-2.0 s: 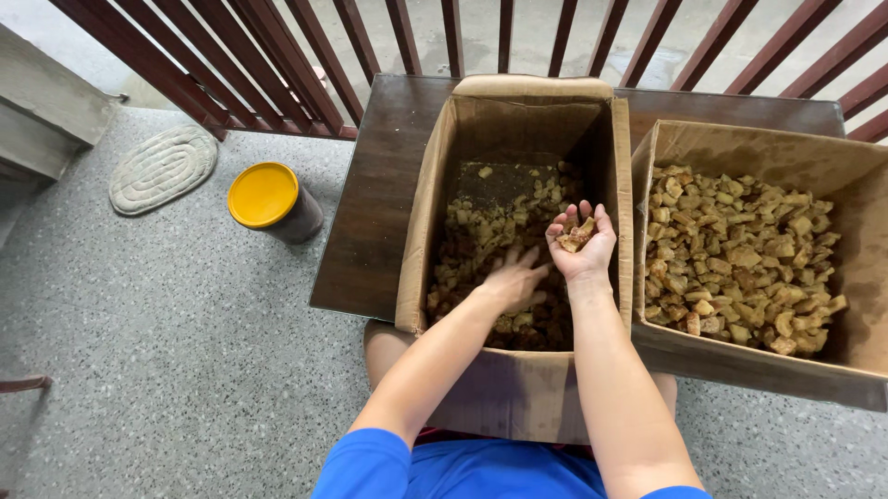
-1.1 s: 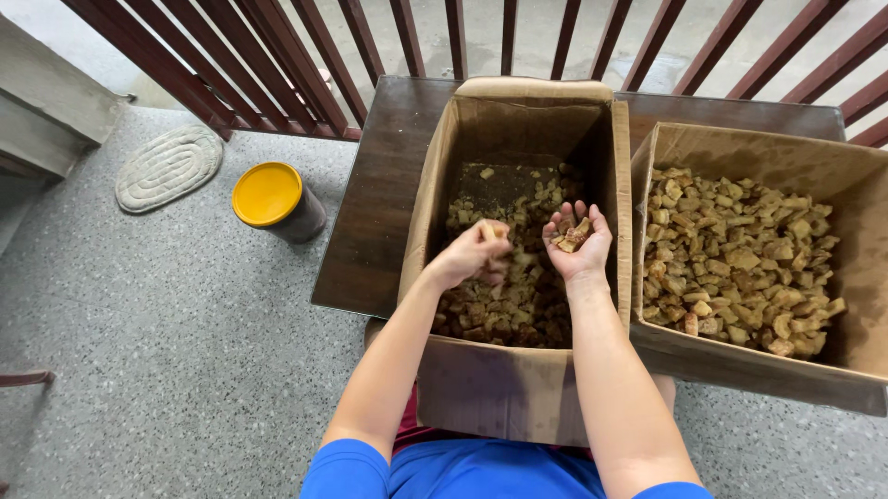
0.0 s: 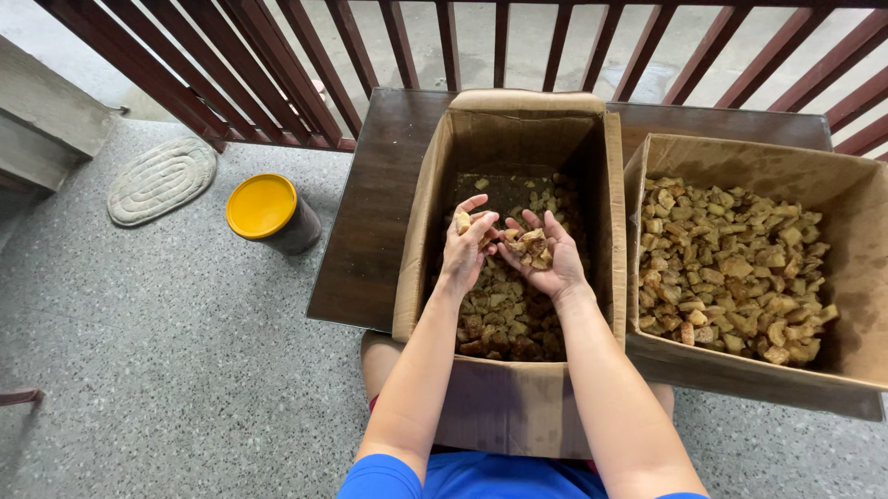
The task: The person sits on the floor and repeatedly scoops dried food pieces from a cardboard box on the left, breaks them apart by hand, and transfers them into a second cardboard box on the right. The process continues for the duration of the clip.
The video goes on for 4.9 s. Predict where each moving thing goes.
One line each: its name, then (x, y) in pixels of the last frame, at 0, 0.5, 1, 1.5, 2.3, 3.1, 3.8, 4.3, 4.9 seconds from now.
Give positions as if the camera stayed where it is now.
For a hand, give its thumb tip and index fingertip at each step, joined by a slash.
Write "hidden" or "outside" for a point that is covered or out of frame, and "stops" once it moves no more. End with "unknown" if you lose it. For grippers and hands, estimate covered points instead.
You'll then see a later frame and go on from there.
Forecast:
left hand: (490, 216)/(485, 197) (457, 207)/(488, 202) (496, 216)/(504, 221) (516, 242)/(503, 216) (513, 236)/(512, 229) (471, 224)/(482, 203) (536, 253)/(540, 223) (468, 231)/(468, 205) (509, 233)/(511, 219)
right hand: (551, 213)/(526, 212) (545, 214)/(525, 215) (533, 213)/(505, 225) (526, 220)/(507, 224) (546, 215)/(528, 206) (565, 210)/(541, 208) (564, 212)/(516, 216) (565, 216)/(532, 204) (545, 215)/(509, 217)

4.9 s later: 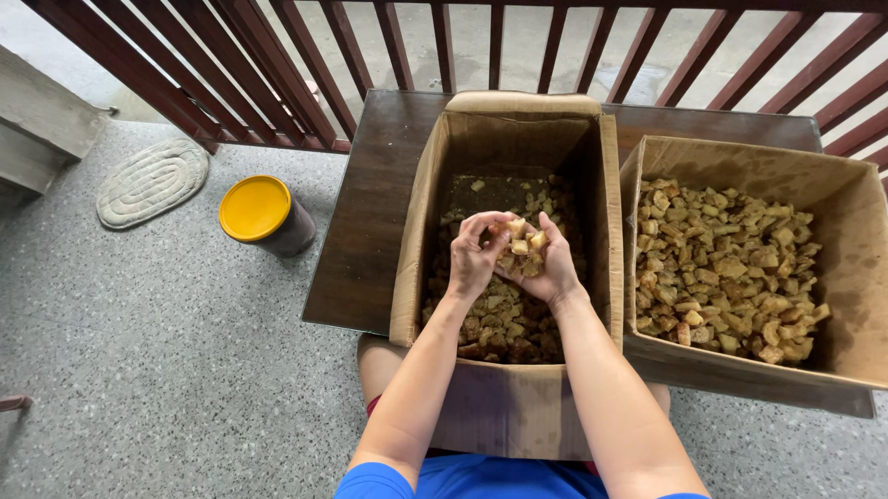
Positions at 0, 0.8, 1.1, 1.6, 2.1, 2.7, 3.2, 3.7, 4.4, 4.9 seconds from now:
handful of dried golden food pieces: (523, 249) (544, 235) (546, 233) (545, 233) (545, 234) (542, 238) (541, 244) (537, 235) stops
left hand: (508, 233)/(510, 219) (511, 312)/(506, 274) (485, 316)/(490, 302) (473, 240)/(496, 239) (523, 246)/(533, 230) (524, 210)/(531, 197) (534, 199)/(545, 189) (483, 332)/(469, 291) (495, 264)/(500, 249) (507, 239)/(515, 214)
right hand: (545, 215)/(508, 217) (575, 209)/(551, 206) (581, 212)/(551, 201) (578, 214)/(550, 203) (578, 217)/(543, 204) (569, 216)/(530, 204) (560, 212)/(526, 207) (571, 210)/(539, 201) (578, 212)/(549, 201) (573, 212)/(542, 202)

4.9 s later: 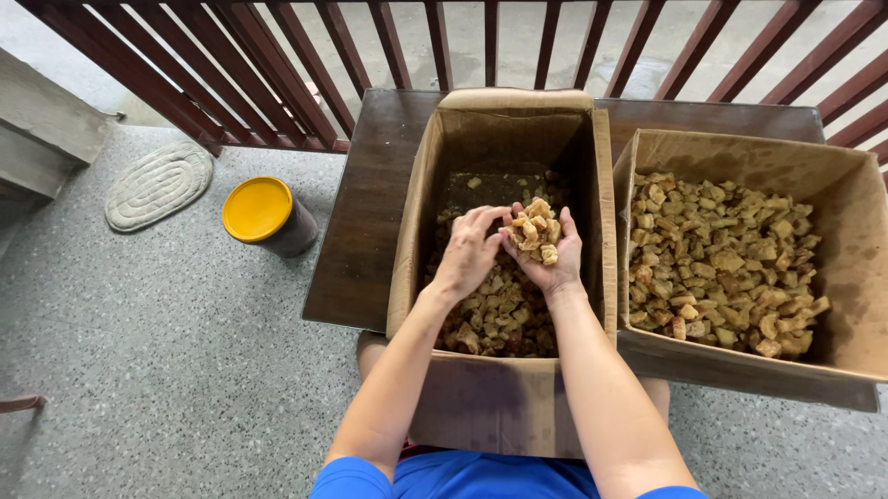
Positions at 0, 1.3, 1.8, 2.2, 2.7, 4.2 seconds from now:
left hand: (499, 237)/(506, 212) (483, 225)/(498, 221) (536, 209)/(541, 203) (531, 207)/(542, 183) (501, 214)/(497, 196) (523, 198)/(525, 188)
right hand: (566, 210)/(535, 200) (568, 207)/(527, 201) (563, 206)/(533, 210) (550, 207)/(521, 206) (546, 207)/(519, 206) (707, 199)/(703, 203)

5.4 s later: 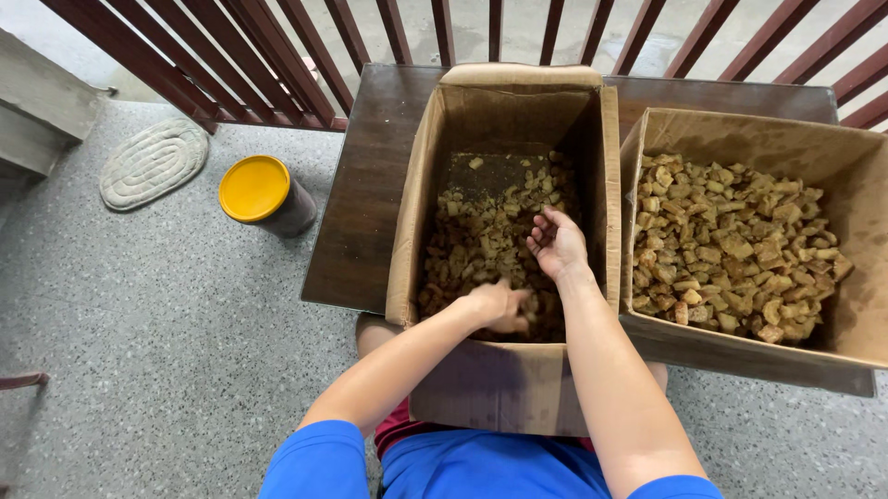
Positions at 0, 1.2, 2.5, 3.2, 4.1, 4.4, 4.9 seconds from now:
handful of dried golden food pieces: hidden (473, 212) (485, 215) (511, 223) (509, 226) (509, 218) (517, 232)
left hand: (528, 325)/(528, 294) (464, 189)/(473, 179) (477, 186)/(497, 179) (491, 195)/(499, 191) (492, 196)/(505, 186) (467, 195)/(487, 182) (505, 204)/(515, 198)
right hand: (551, 212)/(548, 210) (564, 190)/(539, 188) (564, 188)/(541, 195) (534, 195)/(531, 193) (559, 191)/(514, 197) (575, 191)/(535, 185) (541, 192)/(507, 200)

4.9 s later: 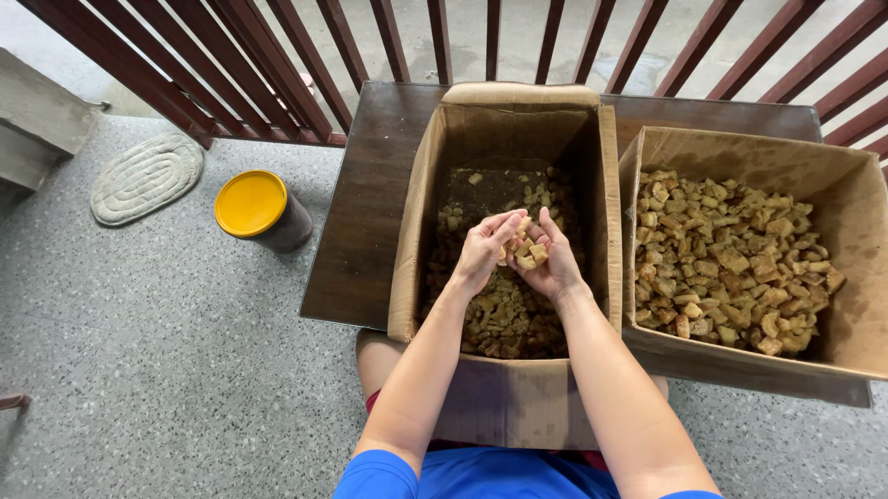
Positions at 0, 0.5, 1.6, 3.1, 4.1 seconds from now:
handful of dried golden food pieces: (524, 247) (531, 236) (536, 236) stops
left hand: (513, 220)/(523, 213) (485, 225)/(488, 197) (467, 210)/(479, 195) (538, 238)/(538, 218) (517, 234)/(524, 207)
right hand: (549, 207)/(514, 216) (559, 211)/(530, 207) (572, 209)/(539, 205) (576, 213)/(532, 209) (588, 217)/(535, 210)

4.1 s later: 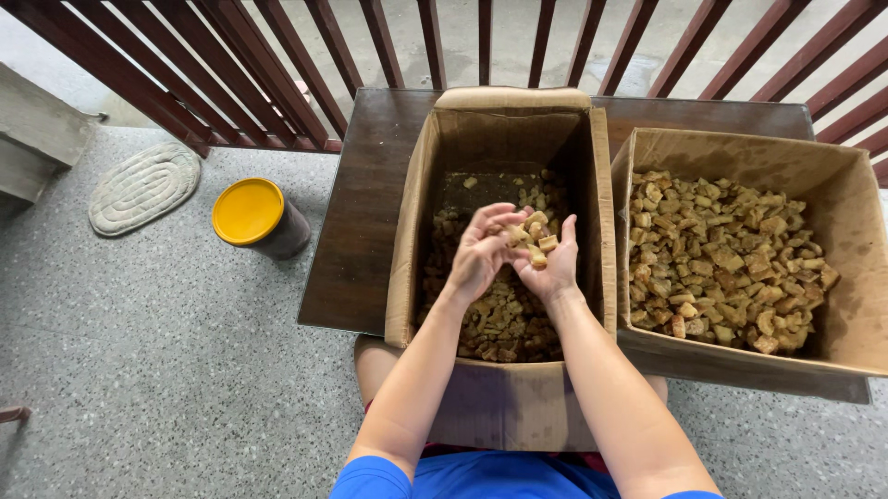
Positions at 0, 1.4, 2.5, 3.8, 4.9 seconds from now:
handful of dried golden food pieces: (533, 238) (516, 247) (553, 236) (538, 237) (536, 235)
left hand: (507, 235)/(514, 207) (468, 219)/(508, 193) (496, 318)/(493, 307) (508, 211)/(518, 199) (471, 212)/(479, 184)
right hand: (578, 216)/(526, 210) (551, 215)/(499, 219) (576, 213)/(560, 206) (568, 213)/(534, 203) (571, 212)/(533, 202)

